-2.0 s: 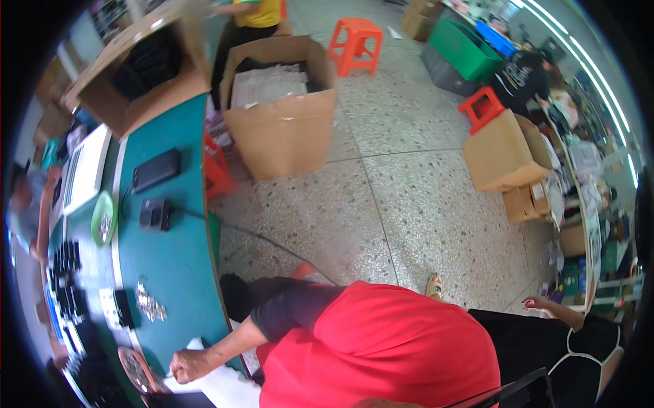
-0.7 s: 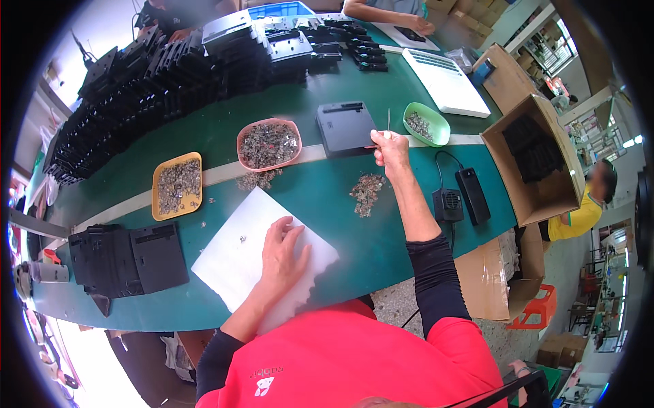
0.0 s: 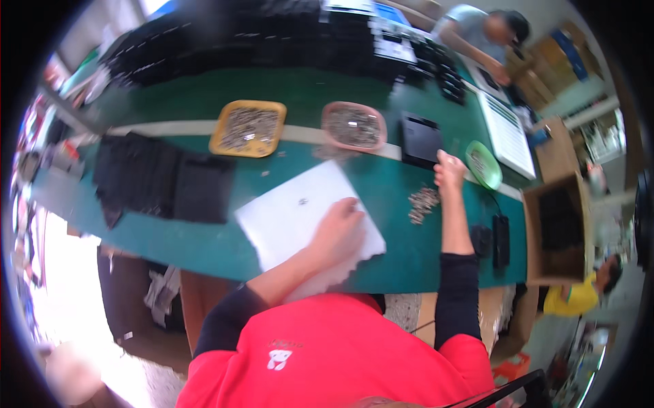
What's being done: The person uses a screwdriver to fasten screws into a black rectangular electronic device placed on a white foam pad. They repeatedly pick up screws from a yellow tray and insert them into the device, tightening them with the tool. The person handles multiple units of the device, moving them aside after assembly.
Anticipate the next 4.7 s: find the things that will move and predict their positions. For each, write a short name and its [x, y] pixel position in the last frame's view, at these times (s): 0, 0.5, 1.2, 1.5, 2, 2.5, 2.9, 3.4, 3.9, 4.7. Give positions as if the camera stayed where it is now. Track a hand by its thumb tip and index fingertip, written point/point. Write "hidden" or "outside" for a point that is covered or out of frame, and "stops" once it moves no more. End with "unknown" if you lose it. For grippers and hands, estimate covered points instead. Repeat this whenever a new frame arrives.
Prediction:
black rectangular plastic casing: [202, 189] [202, 189] [213, 194] [200, 207] [313, 242] [326, 235] [324, 236] [333, 238] [334, 247] [337, 239]
small wooden-handled screwdriver: [453, 159] [450, 155] [432, 174] [415, 188] [409, 191] [425, 195] [412, 198] [406, 198] hidden hidden
left hand: [359, 231]/[360, 214] [327, 197]/[323, 183] [196, 173]/[182, 149] [184, 172]/[176, 152] [285, 212]/[281, 198] [296, 216]/[292, 200] [294, 217]/[290, 202] [310, 211]/[312, 196] [353, 214]/[355, 217] [349, 232]/[344, 231]
right hand: [439, 151]/[441, 155] [438, 148]/[437, 154] [425, 176]/[421, 176] [414, 197]/[415, 195] [408, 195]/[410, 194] [421, 201]/[424, 200] [413, 203]/[415, 201] [401, 199]/[398, 196] [363, 234]/[361, 229] [353, 241]/[348, 239]

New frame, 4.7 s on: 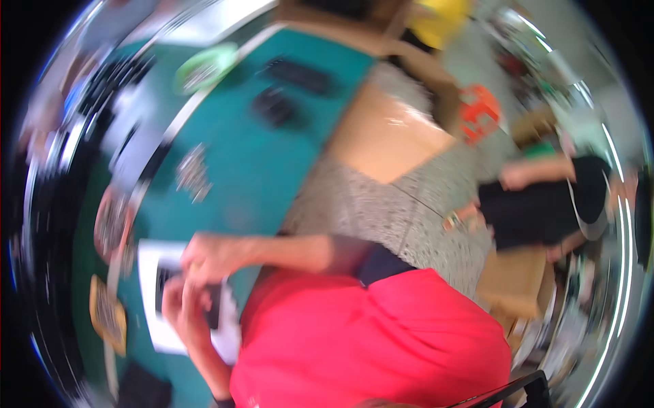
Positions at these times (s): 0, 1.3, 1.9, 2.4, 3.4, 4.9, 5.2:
black rectangular plastic casing: [189, 297] [195, 290] [196, 290] [197, 288] [204, 299] [205, 300] [203, 305]
small wooden-handled screwdriver: hidden [173, 245] [171, 243] [169, 240] [185, 271] [183, 274] [182, 278]
left hand: [188, 280]/[188, 281] [203, 286]/[161, 284] [203, 286]/[161, 284] [198, 284]/[163, 280] [192, 290]/[163, 287] [184, 291]/[166, 291] [177, 300]/[166, 296]
right hand: [195, 281]/[196, 280] [177, 251]/[182, 244] [178, 248]/[182, 241] [173, 256]/[179, 250] [200, 267]/[180, 267] [191, 268]/[183, 266] [191, 272]/[182, 271]

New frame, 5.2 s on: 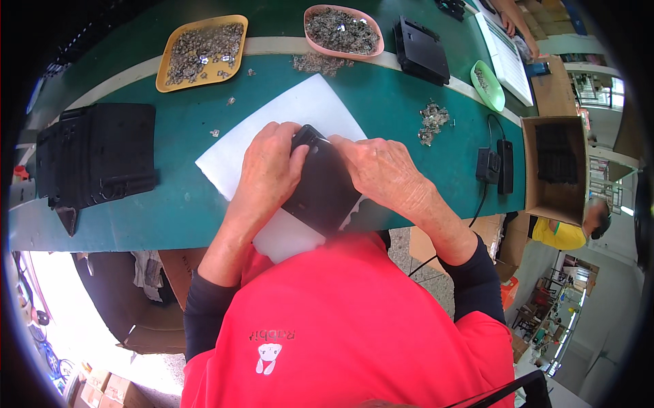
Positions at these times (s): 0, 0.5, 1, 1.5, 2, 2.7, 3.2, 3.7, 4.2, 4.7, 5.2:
small wooden-handled screwdriver: [333, 144] [324, 144] [325, 142] [323, 143] [324, 143] [325, 144] [325, 144] [324, 144] [324, 139] [319, 140] [319, 141]
left hand: [303, 147]/[296, 129] [295, 148]/[285, 139] stops
right hand: [354, 156]/[339, 140] [344, 162]/[330, 139] [346, 163]/[332, 137] [350, 162]/[328, 136] [345, 165]/[331, 134] [344, 167]/[331, 134] [346, 168]/[332, 135] [334, 164]/[336, 149] [336, 154]/[339, 150] [335, 158]/[326, 132] [341, 161]/[324, 130]

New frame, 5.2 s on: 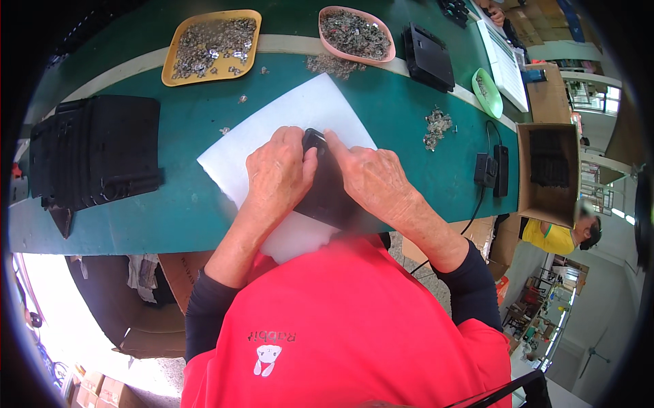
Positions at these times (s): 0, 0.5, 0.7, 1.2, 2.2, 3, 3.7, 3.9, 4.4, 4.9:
black rectangular plastic casing: [321, 183] [319, 183] [320, 183] [324, 184] [325, 173] [298, 179] [302, 172] stops
small wooden-handled screwdriver: [329, 143] [327, 142] [327, 141] [331, 144] [339, 136] [378, 112] [259, 68] [259, 69] [318, 81] [361, 106]
left hand: [310, 150]/[299, 141] [308, 151]/[297, 142] [309, 152]/[298, 142] [313, 153]/[302, 142] [310, 146]/[298, 136] [334, 154]/[340, 148] [236, 73]/[234, 72] [236, 83]/[238, 77] [246, 95]/[245, 90] [310, 131]/[306, 127]
right hand: [351, 163]/[334, 132] [342, 163]/[335, 135] [341, 162]/[334, 133] [350, 165]/[339, 134] [348, 144]/[348, 147] [371, 119]/[362, 130] [263, 76]/[257, 70] [264, 76]/[260, 71] [304, 91]/[306, 87] [319, 129]/[321, 121]

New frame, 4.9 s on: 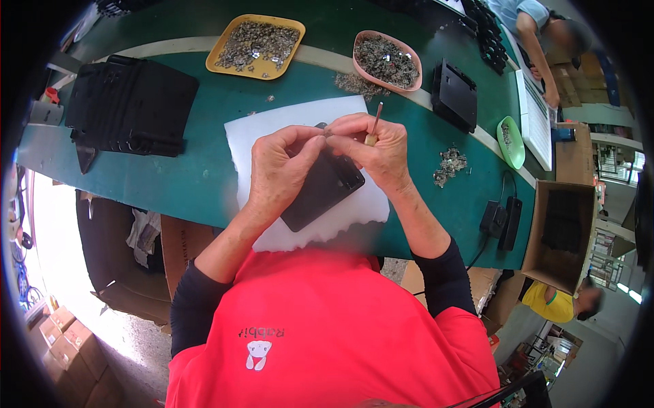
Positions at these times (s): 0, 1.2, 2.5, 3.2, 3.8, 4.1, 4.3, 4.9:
black rectangular plastic casing: [316, 182] [320, 174] [317, 170] [317, 170] [316, 169] [316, 167] [301, 171] [295, 176]
small wooden-handled screwdriver: [374, 126] [345, 141] [348, 133] [333, 168] [337, 155] [348, 138] [344, 145] [335, 147]
left hand: [322, 140]/[321, 136] [307, 150]/[308, 147] [299, 143]/[308, 141] [314, 140]/[318, 141] [316, 144]/[315, 147] [304, 143]/[303, 140] [296, 140]/[294, 139] [304, 138]/[300, 136]
right hand: [331, 140]/[334, 133] [352, 146]/[350, 145] [343, 149]/[345, 139] [330, 150]/[320, 141] [336, 148]/[335, 140] [341, 150]/[345, 141] [336, 151]/[340, 141] [332, 155]/[336, 148]

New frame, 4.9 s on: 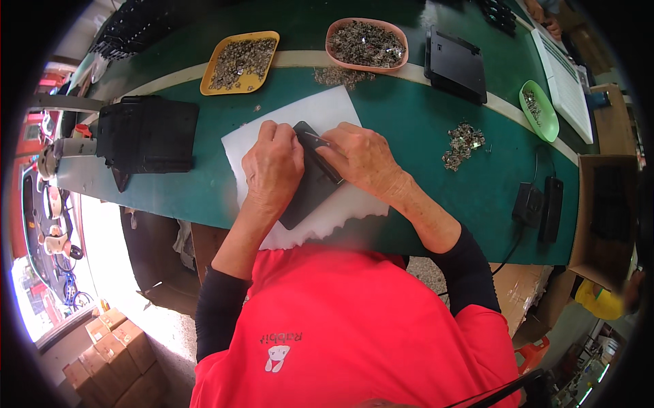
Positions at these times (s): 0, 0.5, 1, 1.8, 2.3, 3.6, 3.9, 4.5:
small wooden-handled screwdriver: [326, 142] [324, 142] [330, 147] [315, 148] [316, 143] [346, 152] stops
left hand: [294, 139]/[289, 137] [289, 151]/[292, 136] [277, 134]/[279, 130] [294, 144]/[295, 129] [278, 125]/[282, 117] [270, 191]/[266, 163] [324, 185]/[322, 153] [326, 185]/[326, 154]
right hand: [322, 151]/[329, 143] [323, 152]/[327, 141] [350, 164]/[340, 146] [325, 163]/[325, 152] [329, 158]/[327, 149] [360, 164]/[353, 150] [364, 170]/[355, 152] [364, 175]/[352, 149]

